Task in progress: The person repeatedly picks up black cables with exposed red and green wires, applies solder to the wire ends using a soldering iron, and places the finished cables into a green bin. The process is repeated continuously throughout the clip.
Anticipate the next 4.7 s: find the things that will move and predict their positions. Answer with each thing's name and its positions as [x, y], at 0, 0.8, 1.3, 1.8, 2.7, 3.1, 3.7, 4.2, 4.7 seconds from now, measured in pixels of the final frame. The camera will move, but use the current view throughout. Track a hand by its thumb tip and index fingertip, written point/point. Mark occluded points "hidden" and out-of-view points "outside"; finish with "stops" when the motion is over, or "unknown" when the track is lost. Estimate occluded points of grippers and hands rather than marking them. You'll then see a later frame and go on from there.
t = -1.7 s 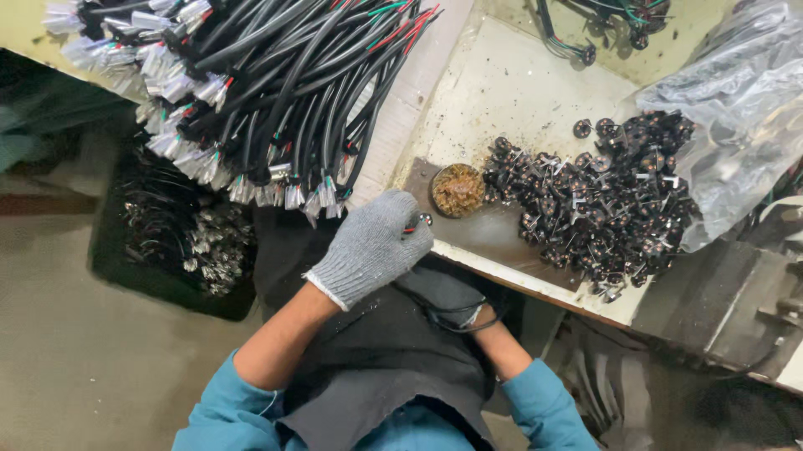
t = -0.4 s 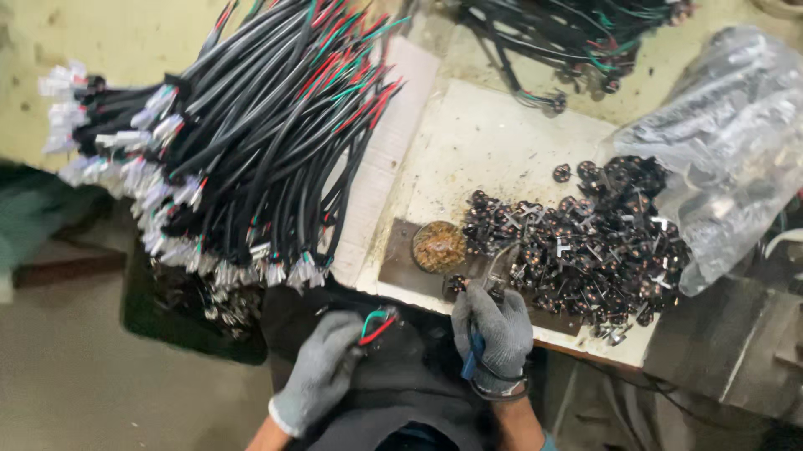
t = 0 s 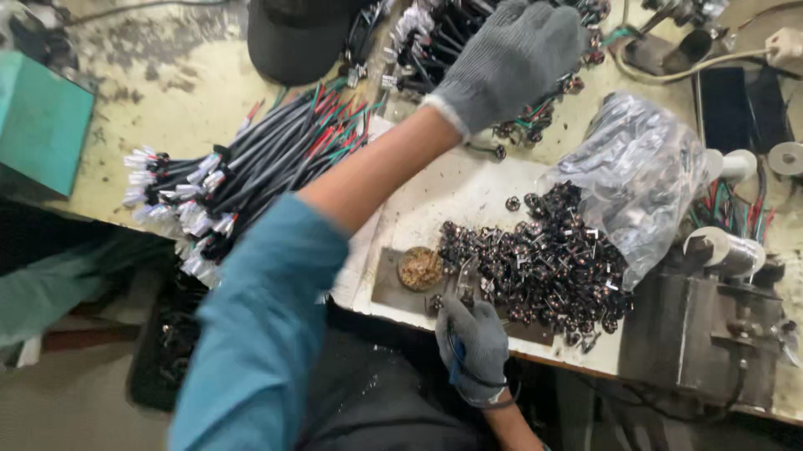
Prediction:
blue-handled soldering iron: [457, 328] [482, 338] [512, 336] [500, 352] [496, 360] [495, 350] [500, 357] [511, 350] [517, 381]
black cable with red and green wires: hidden hidden [296, 136] [439, 358] [444, 352] [450, 353] [443, 352] [414, 324] [422, 320]
left hand: [552, 67]/[590, 23] [296, 208]/[294, 210] [282, 163]/[277, 158] [420, 362]/[427, 348] [430, 359]/[431, 358] [436, 379]/[436, 372] [437, 364]/[436, 347] [409, 325]/[406, 320] [419, 330]/[413, 321]
right hand: [445, 315]/[447, 300] [468, 320]/[472, 299] [488, 320]/[499, 296] [474, 358]/[495, 336] [456, 368]/[483, 335] [457, 365]/[484, 329] [457, 357]/[492, 327] [466, 348]/[503, 330] [507, 358]/[505, 355]

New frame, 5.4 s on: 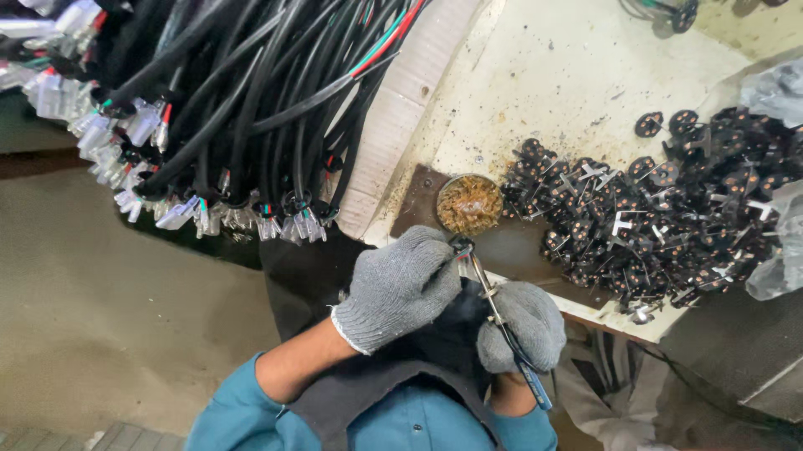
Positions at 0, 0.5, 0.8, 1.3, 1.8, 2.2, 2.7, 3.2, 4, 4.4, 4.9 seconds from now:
blue-handled soldering iron: [504, 328] [524, 309] [520, 312] [530, 312] [511, 315] [500, 313] [509, 305] [599, 362] [534, 307] [545, 301] [490, 303]
left hand: [457, 270]/[448, 255] [462, 259]/[443, 252] [463, 264]/[444, 253] [461, 262]/[445, 251] [468, 266]/[445, 252] [464, 255]/[446, 249] [462, 251]/[446, 241] [460, 250]/[446, 242] [461, 259]/[443, 253] [461, 260]/[444, 250] [452, 297]/[455, 272]
right hand: [489, 316]/[499, 297] [510, 295]/[510, 276] [508, 299]/[509, 280] [516, 302]/[516, 281] [499, 294]/[502, 281] [497, 283]/[495, 274] [505, 279]/[501, 266] [586, 320]/[583, 302] [524, 288]/[543, 247] [524, 309]/[551, 270] [467, 288]/[467, 279]

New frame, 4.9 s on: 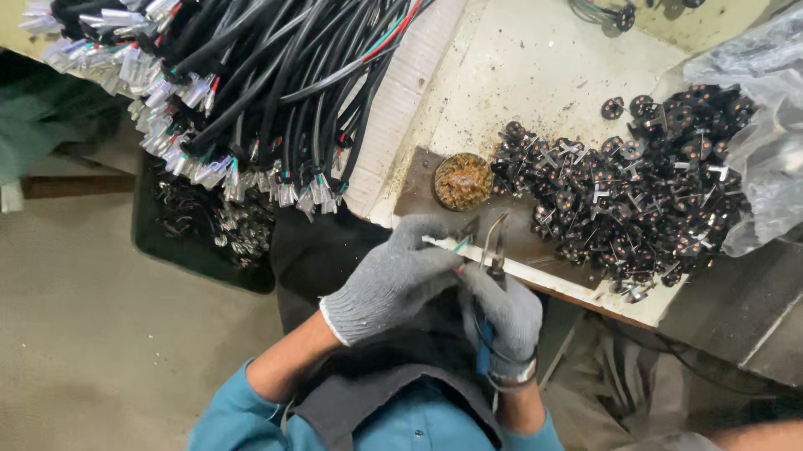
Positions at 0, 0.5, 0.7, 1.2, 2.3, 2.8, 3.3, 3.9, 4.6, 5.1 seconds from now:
blue-handled soldering iron: [491, 291] [519, 295] [528, 288] [566, 276] [488, 273] [541, 296] [513, 317] [511, 314] [523, 312] [511, 314]
black cable with red and green wires: [454, 252] [467, 282] [472, 277] [448, 249] [446, 237] [445, 242] [449, 246] stops
small round black contact disc: [470, 231] [474, 253] [476, 262] [451, 250] [454, 233] [453, 234] stops
left hand: [454, 279]/[455, 254] [459, 285]/[455, 278] [465, 298]/[462, 279] [446, 264]/[438, 251] [444, 248]/[439, 234] [450, 250]/[436, 244] [457, 258]/[438, 250] [462, 263]/[445, 246] [466, 264]/[445, 247] [461, 256]/[446, 247]
right hand: [469, 278]/[468, 267] [471, 288]/[499, 272] [483, 286]/[527, 268] [510, 254]/[566, 250] [461, 244]/[475, 244] [519, 278]/[523, 256] [496, 294]/[498, 281] [492, 294]/[493, 280] [500, 296]/[504, 280] [494, 291]/[495, 280]

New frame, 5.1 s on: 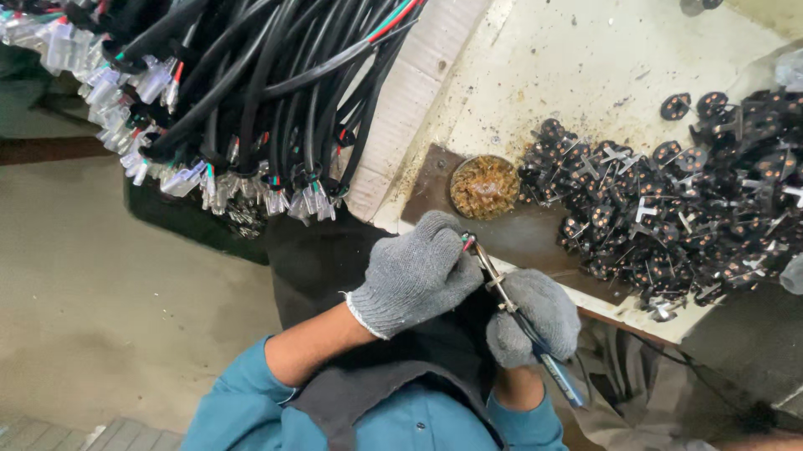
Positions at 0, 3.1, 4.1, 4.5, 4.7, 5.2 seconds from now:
blue-handled soldering iron: [524, 323] hidden [647, 424] [544, 286] [579, 318] [579, 275]
black cable with red and green wires: [463, 248] hidden [469, 229] [452, 221] [462, 224] [466, 225]
small round black contact disc: [468, 241] hidden [486, 215] [472, 210] [478, 213] [481, 215]
left hand: [474, 259]/[458, 249] [487, 202]/[477, 191] [485, 228]/[471, 229] [471, 225]/[460, 222] [474, 227]/[466, 218] [480, 231]/[468, 222]
right hand: [507, 298]/[509, 283] outside [666, 444]/[676, 421] [530, 282]/[526, 279] [589, 287]/[564, 268] [559, 236]/[567, 234]

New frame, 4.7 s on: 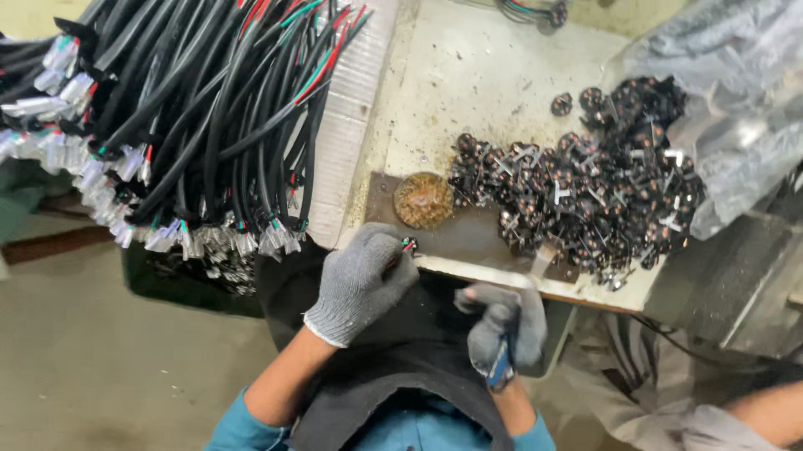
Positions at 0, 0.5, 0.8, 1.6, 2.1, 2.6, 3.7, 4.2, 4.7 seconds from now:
blue-handled soldering iron: [518, 319] [511, 281] [507, 283] [473, 275] [468, 276] [460, 267] [490, 330] [507, 306] [512, 293]
black cable with red and green wires: [398, 257] [403, 257] [403, 256] [402, 255] [375, 281] outside hidden hidden hidden
black cable with red and green wires: hidden hidden hidden hidden hidden hidden [427, 316] [454, 292] [451, 296]
small round black contact disc: [409, 244] [413, 245] [412, 245] [413, 242] [389, 256] hidden hidden hidden hidden
small round black contact disc: hidden [484, 245] [480, 249] [457, 247] hidden hidden [452, 229] stops
left hand: [410, 257]/[398, 250] [417, 259]/[402, 254] [415, 258]/[400, 257] [412, 254]/[397, 254] [367, 290]/[368, 271] outside [423, 320]/[434, 303] [433, 302]/[433, 290] [433, 295]/[436, 299]
right hand: [519, 290]/[498, 277] [489, 250]/[492, 247] [482, 252]/[484, 246] [466, 252]/[469, 236] [452, 249]/[451, 232] [456, 242]/[462, 225] [459, 305]/[490, 281] [462, 298]/[503, 267] [463, 296]/[503, 258]

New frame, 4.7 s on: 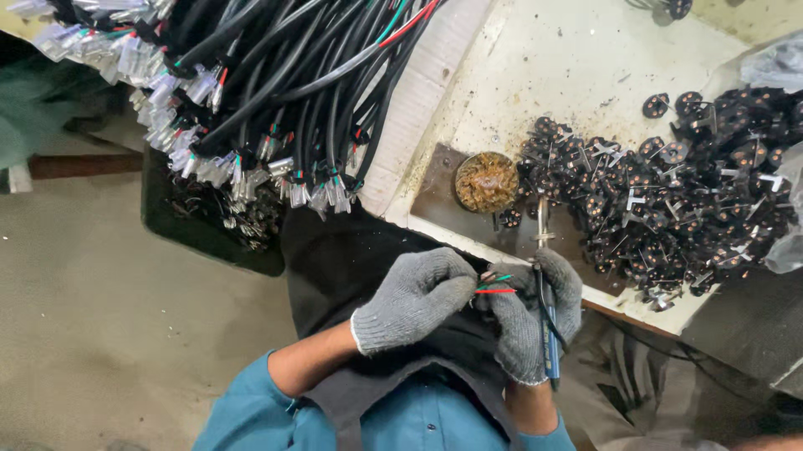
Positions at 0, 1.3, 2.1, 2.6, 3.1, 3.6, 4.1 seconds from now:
blue-handled soldering iron: [547, 294] [587, 291] [574, 313] [532, 324] [530, 319] [555, 315] [548, 315]
black cable with red and green wires: [484, 287] [469, 278] [472, 244] stops
small round black contact disc: [509, 218] [509, 218] [482, 231] stops
left hand: [467, 282]/[468, 287] [470, 278]/[467, 271] [476, 254]/[470, 245] [479, 261]/[470, 251] [482, 261]/[467, 251] [482, 258]/[464, 254] [486, 266]/[467, 258]
right hand: [495, 289]/[543, 257] [527, 269]/[588, 258] [554, 300]/[556, 272] [512, 304]/[521, 287] [516, 298]/[519, 287] [532, 300]/[533, 278] [532, 300]/[535, 281]

